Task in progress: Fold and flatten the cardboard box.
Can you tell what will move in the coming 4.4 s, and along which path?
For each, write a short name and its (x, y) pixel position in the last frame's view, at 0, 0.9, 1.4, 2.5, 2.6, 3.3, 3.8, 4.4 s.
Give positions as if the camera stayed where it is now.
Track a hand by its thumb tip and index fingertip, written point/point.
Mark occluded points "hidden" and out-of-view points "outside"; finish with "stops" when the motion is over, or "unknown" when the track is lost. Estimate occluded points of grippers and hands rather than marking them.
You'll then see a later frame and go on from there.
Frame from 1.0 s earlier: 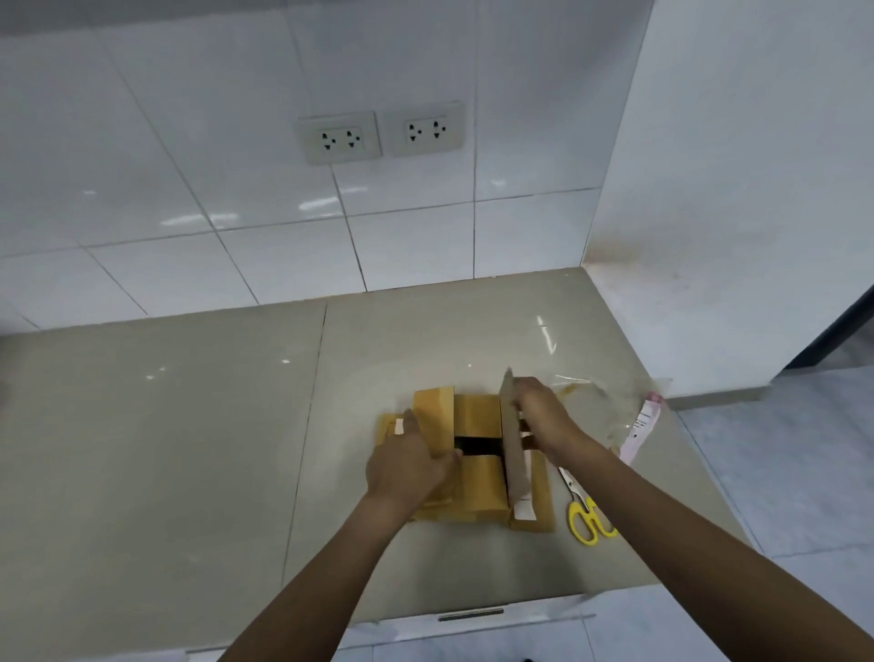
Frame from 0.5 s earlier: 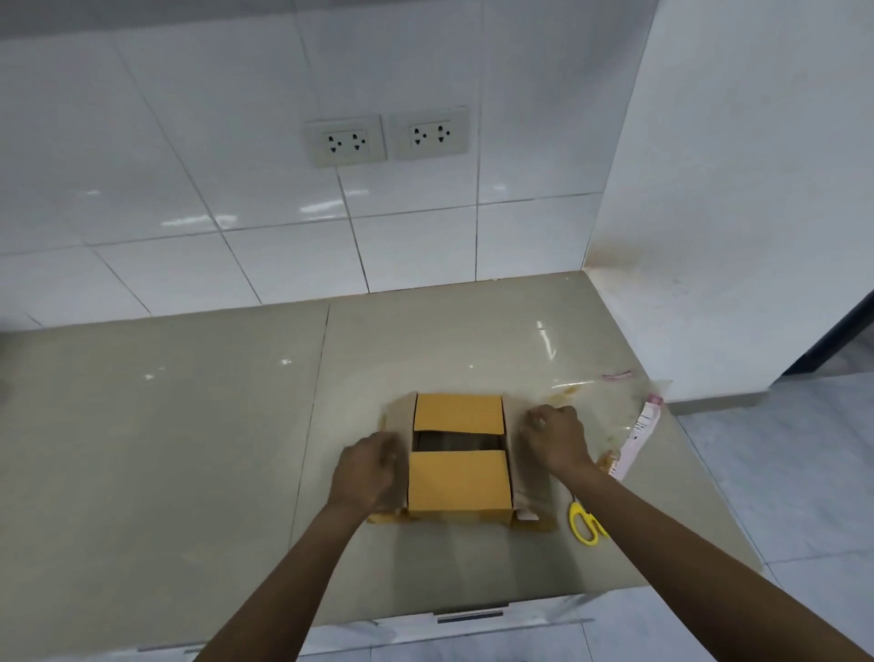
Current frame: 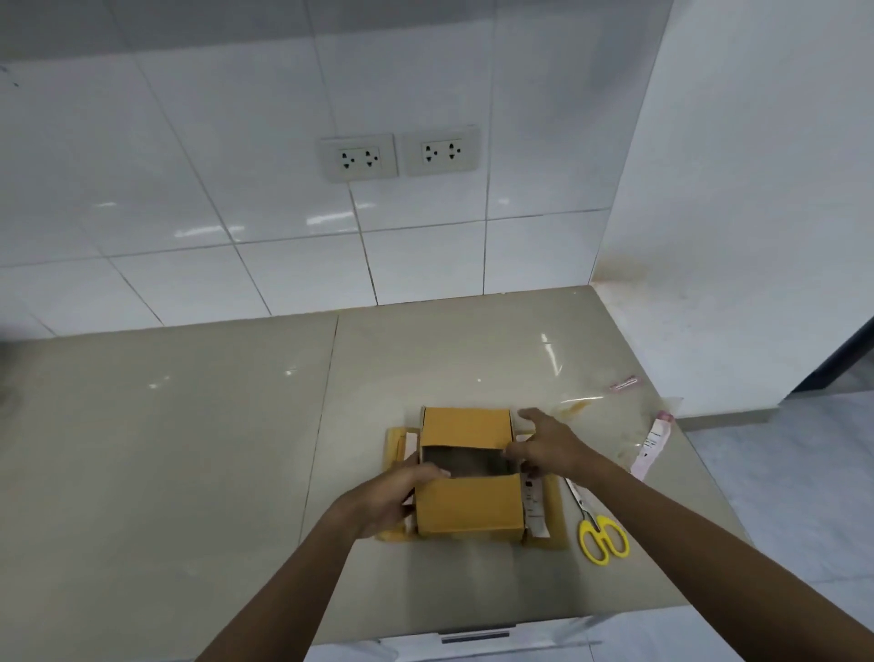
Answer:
yellow-brown cardboard box: (471, 475) (459, 466) (446, 401) (447, 406) (444, 412) (442, 446) (428, 455) (436, 452)
left hand: (455, 470)/(451, 453) (363, 453)/(395, 461) (323, 393)/(370, 415) (417, 418)/(427, 407) (413, 444)/(423, 423) (397, 463)/(351, 445) (407, 472)/(406, 427) (430, 451)/(409, 411)
right hand: (504, 454)/(515, 418) (503, 383)/(515, 415) (521, 361)/(502, 355) (517, 347)/(484, 360) (507, 350)/(479, 371) (457, 439)/(457, 411) (456, 462)/(463, 431) (436, 448)/(442, 411)

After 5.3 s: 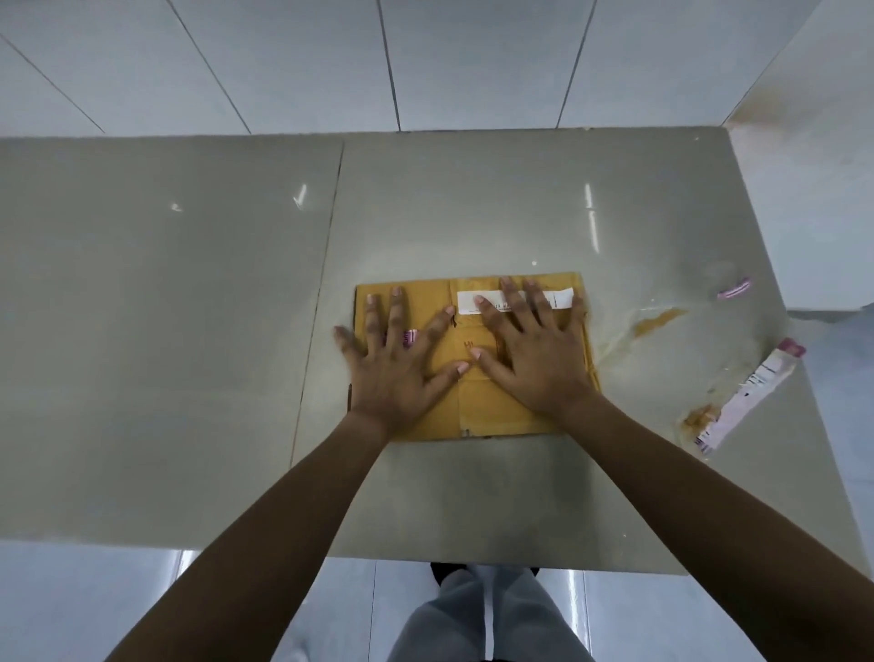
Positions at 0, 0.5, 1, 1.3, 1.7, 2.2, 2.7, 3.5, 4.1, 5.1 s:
yellow-brown cardboard box: (467, 358) (467, 359) (466, 369) (455, 368) (499, 397) (781, 589) outside outside outside (730, 349)
left hand: (461, 361)/(439, 302) (455, 354)/(438, 302) (381, 346)/(347, 340) (357, 340)/(329, 325) (378, 360)/(348, 341) (666, 591)/(570, 523) outside outside outside (705, 367)/(691, 342)
right hand: (475, 348)/(484, 295) (488, 337)/(502, 289) (532, 353)/(579, 317) (537, 355)/(572, 322) (603, 378)/(634, 343) outside outside outside outside (749, 355)/(753, 341)

